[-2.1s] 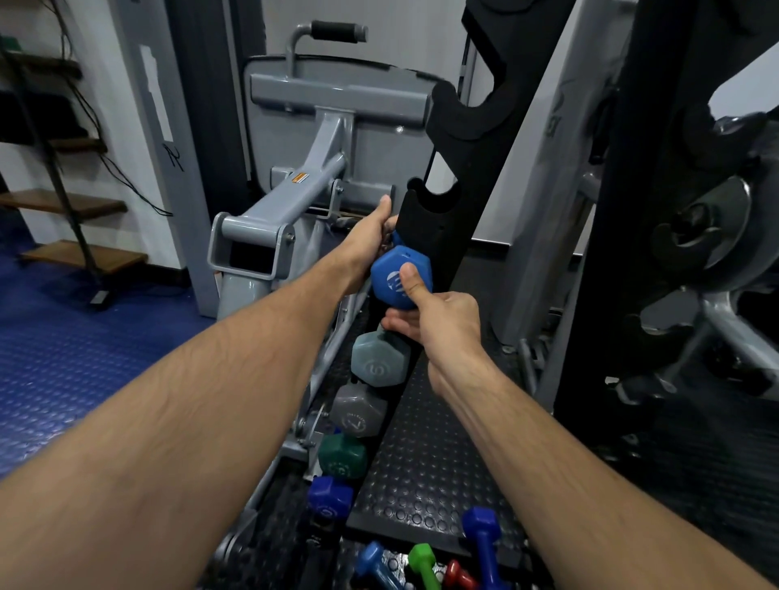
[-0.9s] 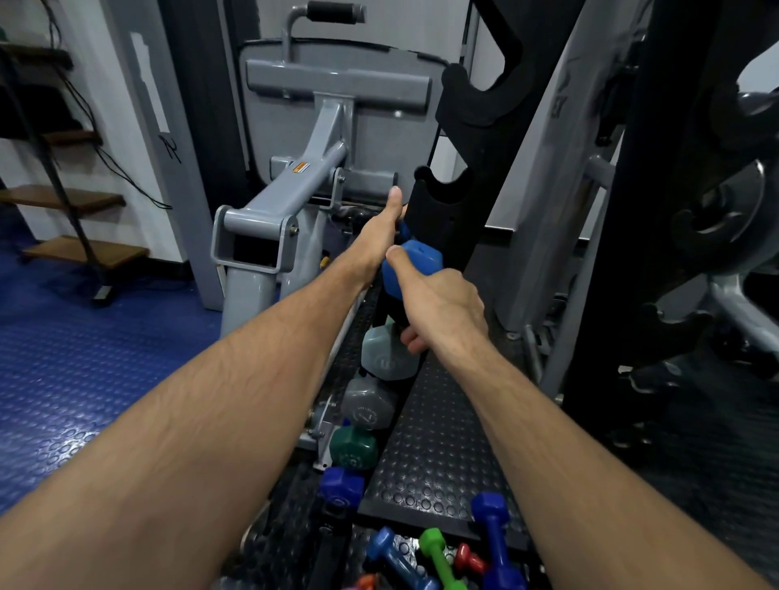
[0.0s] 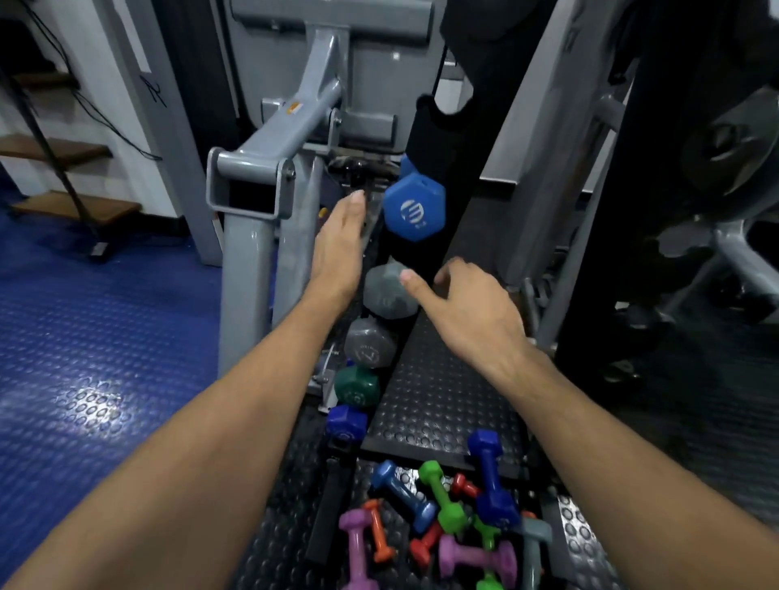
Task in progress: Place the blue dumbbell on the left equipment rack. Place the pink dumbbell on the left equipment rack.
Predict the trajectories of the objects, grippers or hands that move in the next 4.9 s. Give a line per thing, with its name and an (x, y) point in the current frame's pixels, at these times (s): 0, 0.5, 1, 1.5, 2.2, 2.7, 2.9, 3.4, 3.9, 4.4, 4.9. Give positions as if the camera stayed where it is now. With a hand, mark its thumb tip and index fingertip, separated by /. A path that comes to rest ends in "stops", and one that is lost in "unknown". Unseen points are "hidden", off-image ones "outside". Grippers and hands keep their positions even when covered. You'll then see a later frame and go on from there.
pink dumbbell: (477, 558) (477, 558) (477, 558) (475, 546) (471, 543) (427, 503) (404, 482) (330, 329) (365, 86) (431, 55) (436, 77)
left hand: (359, 192)/(374, 196) (352, 416)/(345, 402) (409, 510)/(399, 505) (455, 556)/(441, 544) (445, 553)/(441, 540) (393, 503)/(394, 501) (371, 476)/(373, 483) (290, 307)/(295, 307) (316, 42)/(345, 83) outside/(429, 54) (411, 16)/(440, 76)
right hand: (404, 268)/(438, 284) (437, 461)/(458, 446) (455, 535)/(469, 520) (496, 574)/(504, 557) (490, 572)/(495, 539) (453, 528)/(454, 485) (432, 507)/(435, 461) (363, 380)/(393, 329) (369, 171)/(427, 132) (406, 97)/(473, 75) (414, 98)/(478, 52)

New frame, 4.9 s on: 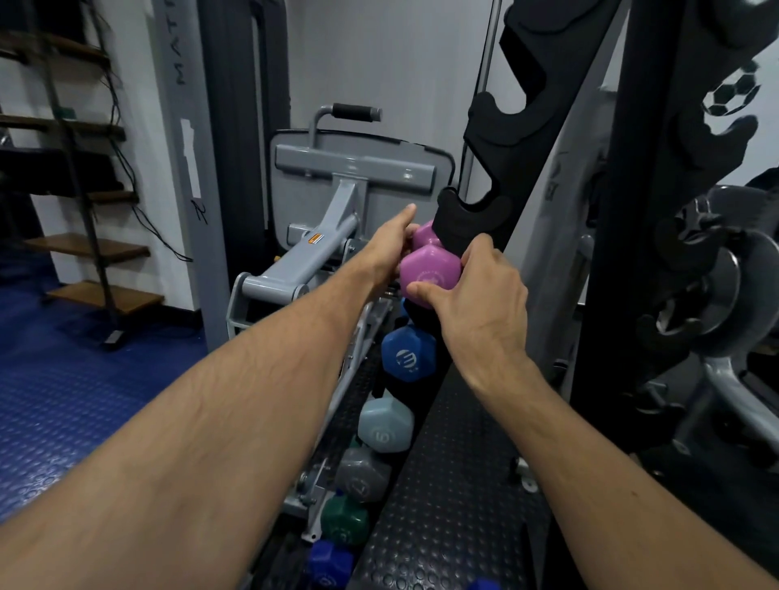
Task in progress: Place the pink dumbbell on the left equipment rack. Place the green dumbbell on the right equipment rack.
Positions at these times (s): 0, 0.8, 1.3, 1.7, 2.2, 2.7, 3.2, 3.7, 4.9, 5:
bright green dumbbell: outside outside outside outside outside outside outside outside (387, 507) (384, 471)
left hand: (412, 208)/(434, 250) (419, 219)/(432, 257) (402, 227)/(395, 223) (375, 476)/(351, 427) outside outside outside outside (347, 569)/(341, 509) (351, 537)/(353, 477)
right hand: (409, 280)/(461, 249) (410, 278)/(449, 251) (418, 343)/(456, 269) (429, 546)/(472, 457) outside outside outside outside (434, 469)/(435, 442) (439, 423)/(437, 406)

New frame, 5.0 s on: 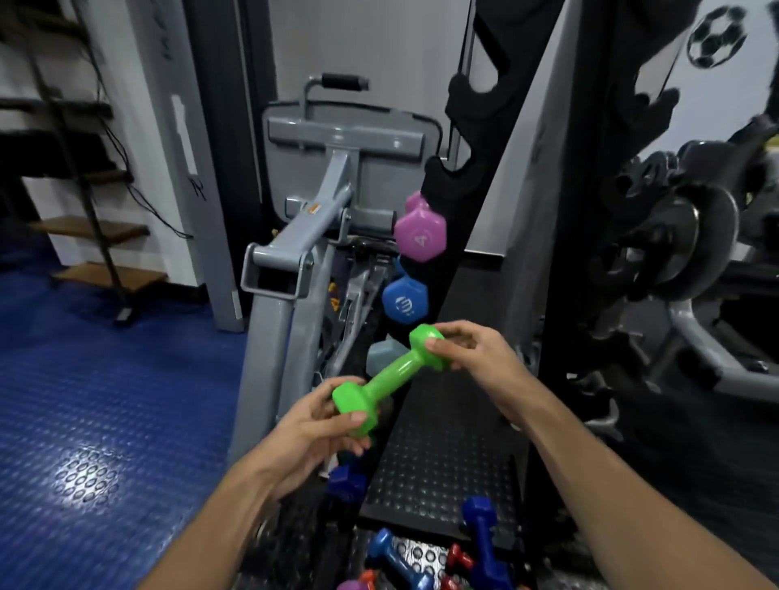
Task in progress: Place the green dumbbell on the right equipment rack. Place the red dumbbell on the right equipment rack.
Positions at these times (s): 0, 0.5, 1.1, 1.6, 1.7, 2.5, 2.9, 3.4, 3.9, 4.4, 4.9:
bright green dumbbell: (391, 378) (393, 224) (436, 124) (452, 138) (452, 140) (452, 145) (450, 142) (454, 155) stops
left hand: (369, 427)/(366, 392) (384, 250)/(379, 249) (470, 122)/(435, 140) (487, 160)/(448, 141) (489, 159)/(451, 149) (490, 152)/(450, 151) (480, 122)/(437, 120) (437, 232)/(407, 208) (406, 429)/(386, 413) (389, 565)/(382, 568) outside
right hand: (431, 349)/(429, 338) (430, 183)/(429, 185) (502, 128)/(492, 140) (513, 133)/(492, 149) (510, 132)/(490, 151) (507, 134)/(492, 147) (513, 119)/(495, 137) (491, 234)/(496, 226) (475, 408)/(476, 395) (450, 580)/(454, 579) outside/(449, 584)

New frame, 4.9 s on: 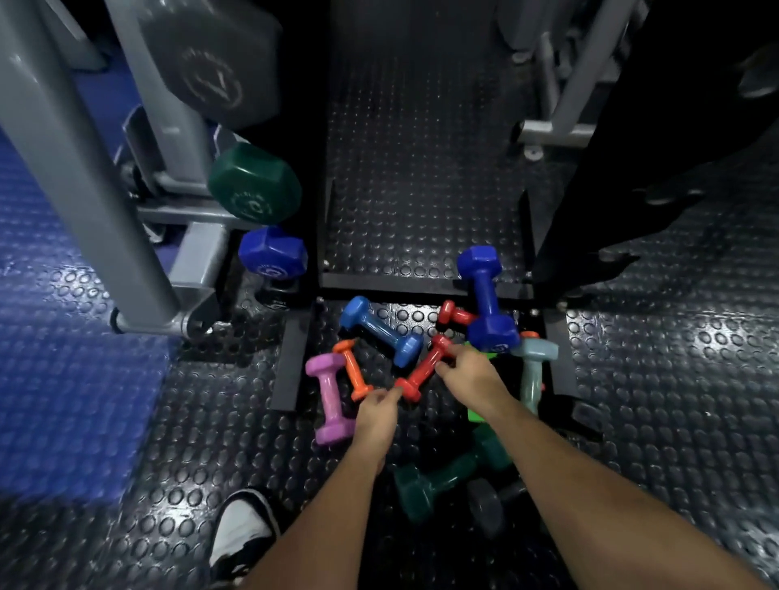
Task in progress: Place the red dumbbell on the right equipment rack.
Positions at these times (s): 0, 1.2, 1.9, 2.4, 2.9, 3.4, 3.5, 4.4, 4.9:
red dumbbell: (425, 367) (415, 360) (385, 95) hidden hidden hidden hidden hidden hidden
left hand: (401, 389)/(404, 397) (389, 374)/(382, 368) (330, 213)/(339, 157) unknown
right hand: (437, 363)/(440, 348) (448, 336)/(446, 330) (460, 38)/(439, 41) unknown

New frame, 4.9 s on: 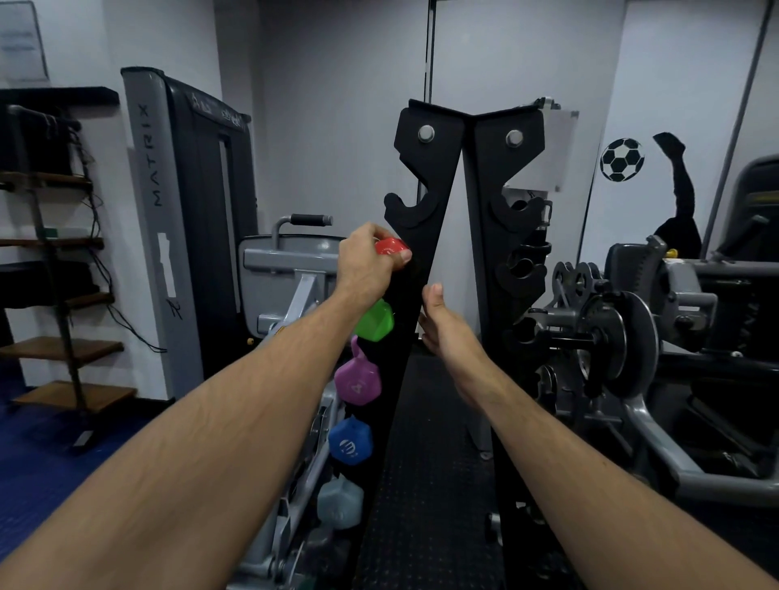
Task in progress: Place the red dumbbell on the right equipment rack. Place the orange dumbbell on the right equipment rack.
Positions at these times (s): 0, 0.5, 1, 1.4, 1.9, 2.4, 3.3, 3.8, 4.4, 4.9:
left hand: (411, 254)/(390, 239) (411, 264)/(383, 240) (415, 268)/(385, 244) (413, 268)/(386, 244) (407, 261)/(383, 241) (348, 387)/(327, 361) outside outside outside outside
right hand: (433, 284)/(417, 288) (433, 289)/(413, 291) (431, 290)/(413, 290) (430, 289)/(415, 288) (405, 313)/(425, 283) (391, 433)/(415, 389) outside outside outside outside

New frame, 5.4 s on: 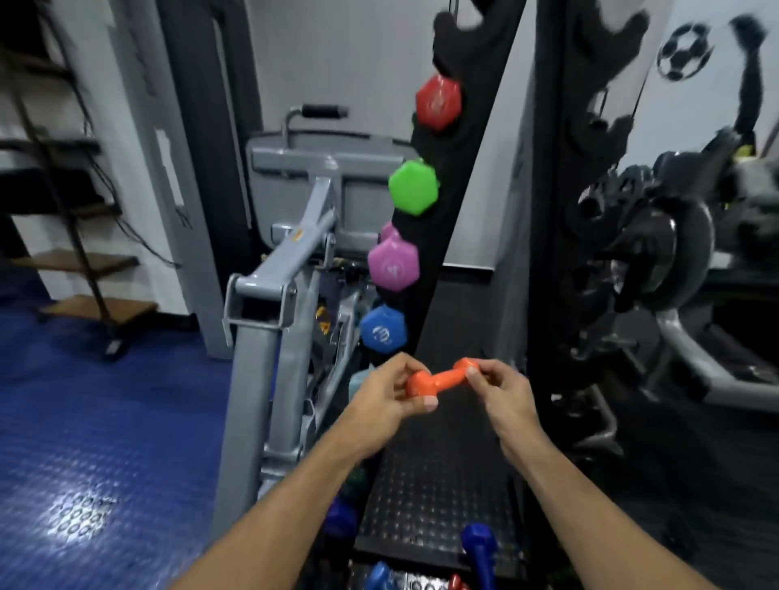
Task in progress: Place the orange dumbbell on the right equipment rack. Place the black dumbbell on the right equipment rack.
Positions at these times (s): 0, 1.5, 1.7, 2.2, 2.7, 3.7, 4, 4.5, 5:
small orange dumbbell: (443, 380) outside outside outside outside hidden hidden hidden hidden
left hand: (434, 409)/(425, 385) (496, 8)/outside (491, 10)/outside (496, 8)/outside outside (462, 524)/(437, 491) outside outside outside
right hand: (465, 373)/(461, 366) (508, 89)/(472, 117) (509, 88)/(477, 120) (505, 99)/(474, 119) (495, 105)/(493, 111) (507, 522)/(526, 484) outside outside outside

